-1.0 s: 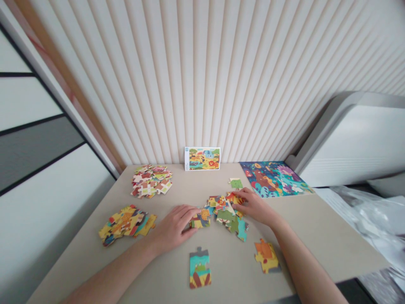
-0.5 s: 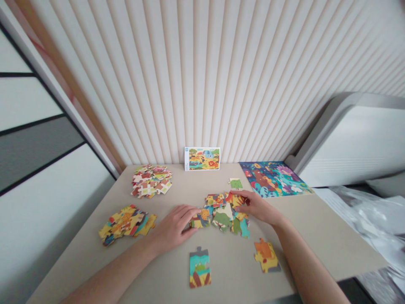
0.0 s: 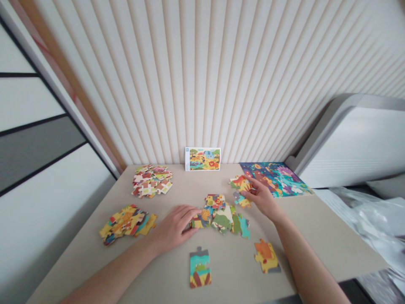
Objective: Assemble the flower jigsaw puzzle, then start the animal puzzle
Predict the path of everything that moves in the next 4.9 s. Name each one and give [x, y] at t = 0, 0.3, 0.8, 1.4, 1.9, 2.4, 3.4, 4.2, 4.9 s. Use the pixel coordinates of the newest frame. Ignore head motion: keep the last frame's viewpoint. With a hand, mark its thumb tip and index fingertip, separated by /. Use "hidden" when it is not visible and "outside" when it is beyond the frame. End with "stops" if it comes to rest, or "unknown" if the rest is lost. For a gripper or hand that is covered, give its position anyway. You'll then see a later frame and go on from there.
orange and yellow lion mane puzzle piece: [240, 183] [242, 182] [240, 186] [240, 190] [241, 222] [240, 222] hidden hidden hidden
green treetop puzzle piece: [221, 220] [221, 220] [221, 220] [221, 220] [221, 220] [221, 220] [218, 223] [186, 186] [192, 185]
yellow, orange and grey puzzle piece: [202, 219] [202, 219] [197, 217] [196, 216] [197, 214] [197, 211] [197, 210] [200, 214] [201, 215]
left hand: [195, 227]/[202, 213] [195, 228]/[203, 214] [193, 225]/[197, 214] [191, 222]/[195, 212] [191, 219]/[193, 209] [191, 217]/[196, 203] [193, 216]/[194, 195] [193, 217]/[195, 209] [194, 208]/[195, 193]
right hand: [242, 192]/[243, 177] [243, 191]/[244, 174] [241, 194]/[239, 177] [240, 195]/[237, 183] [245, 225]/[235, 217] [244, 224]/[238, 216] [224, 224]/[225, 219] [192, 183]/[193, 178] [242, 230]/[236, 207]

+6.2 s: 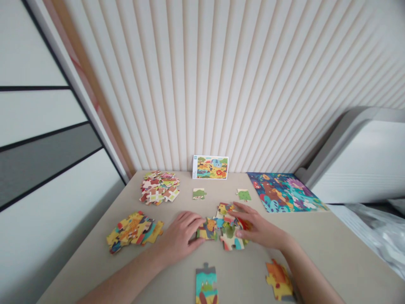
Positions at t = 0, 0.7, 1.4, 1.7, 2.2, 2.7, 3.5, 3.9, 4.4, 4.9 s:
small heap of animal puzzle pieces: [229, 226] [222, 227] [232, 225] [247, 225] [278, 234] [295, 234] [291, 232] [291, 231] [299, 237] [293, 235]
left hand: [203, 239]/[207, 224] [212, 238]/[214, 229] [210, 256]/[213, 252] [207, 253]/[208, 252] [207, 251]/[209, 251] [208, 278]/[217, 262] [201, 289]/[211, 267] [201, 276]/[213, 263] [203, 271]/[213, 259] [202, 249]/[208, 243]
right hand: [239, 237]/[230, 212] [220, 250]/[214, 214] [224, 249]/[214, 222] [233, 239]/[223, 224] [264, 242]/[253, 225] [288, 265]/[275, 241] [286, 244]/[278, 230] [282, 239]/[272, 228] [273, 227]/[265, 221] [233, 223]/[230, 225]

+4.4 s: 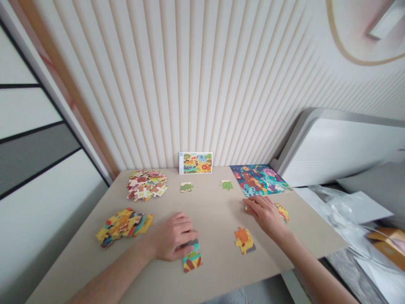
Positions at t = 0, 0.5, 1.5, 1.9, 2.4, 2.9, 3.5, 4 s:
orange and yellow lion mane puzzle piece: hidden [281, 210] [281, 210] [281, 210] [278, 210] [284, 206] [203, 195] [209, 197]
left hand: [192, 248]/[200, 237] [191, 230]/[195, 226] [189, 223]/[195, 225] [189, 223]/[193, 225] [189, 223]/[194, 226] [189, 225]/[198, 222] stops
right hand: [248, 206]/[243, 203] [217, 207]/[214, 209] [244, 211]/[241, 200] [242, 197]/[242, 195] [274, 204]/[276, 200] [281, 199]/[285, 205] [208, 193]/[207, 195] [216, 193]/[211, 194]

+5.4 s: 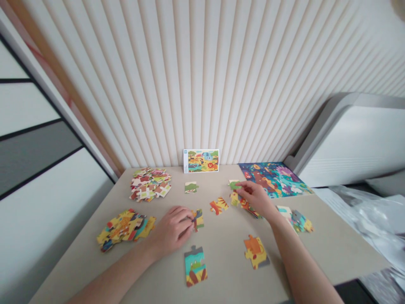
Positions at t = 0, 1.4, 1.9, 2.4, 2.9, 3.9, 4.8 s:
yellow and brown lion face puzzle piece: [239, 197] [205, 208] [203, 208] [203, 208] [203, 208] [202, 208] [206, 198]
left hand: [191, 225]/[194, 230] [194, 229]/[202, 217] [194, 229]/[203, 217] [194, 229]/[203, 217] [194, 229]/[202, 217] [192, 226]/[200, 216] [198, 199]/[198, 196]
right hand: [237, 189]/[235, 187] [220, 213]/[214, 206] [218, 214]/[209, 209] [218, 214]/[210, 211] [217, 214]/[211, 214] [215, 209]/[208, 197] [213, 206]/[211, 206]

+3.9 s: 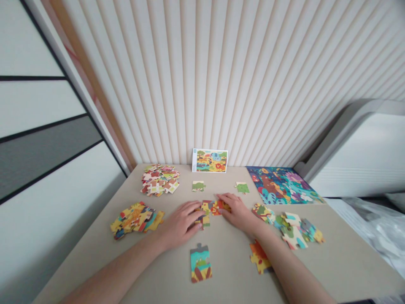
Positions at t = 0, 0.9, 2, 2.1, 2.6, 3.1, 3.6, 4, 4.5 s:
orange and yellow lion mane puzzle piece: [222, 206] [224, 209] [218, 216] [218, 217] [228, 214] [228, 212] [228, 215] stops
yellow and brown lion face puzzle piece: [209, 207] [214, 198] [211, 198] [211, 198] [203, 190] [211, 198] [222, 193] stops
left hand: [199, 224]/[207, 215] [206, 198]/[206, 195] [209, 205]/[210, 193] [209, 205]/[208, 193] [201, 195]/[198, 184] [208, 204]/[207, 192] [209, 214]/[216, 210] [210, 218]/[216, 217] [211, 217]/[216, 216]
right hand: [222, 209]/[215, 197] [221, 206]/[219, 206] [216, 210]/[214, 209] [216, 211]/[214, 211] [223, 210]/[221, 197] [224, 205]/[220, 197] [230, 196]/[228, 190] [234, 217]/[233, 205] [237, 219]/[232, 208]

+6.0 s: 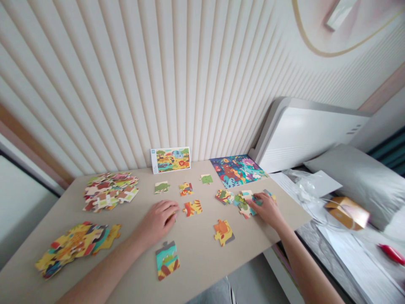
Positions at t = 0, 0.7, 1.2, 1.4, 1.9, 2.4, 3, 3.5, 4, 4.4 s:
green and cream puzzle piece: hidden [262, 199] [268, 191] [262, 195] [261, 193] [261, 193] [261, 193] [261, 193] hidden hidden
green and teal puzzle piece: hidden [269, 202] [273, 188] [270, 194] [282, 190] [275, 190] [270, 193] stops
cream and teal puzzle piece: [247, 209] [266, 210] stops
green, red and yellow puzzle piece: [224, 196] [224, 196] [224, 196] [224, 196] [224, 196] [224, 196] [224, 196] [226, 198] [243, 190] [246, 187]
right hand: [249, 201]/[253, 197] [268, 199]/[268, 193] [277, 193]/[279, 190] [273, 198]/[273, 191] [286, 191]/[290, 188] [280, 189]/[282, 190] [254, 195]/[252, 192] [228, 204]/[225, 195] [244, 192]/[247, 183] [248, 190]/[251, 182]

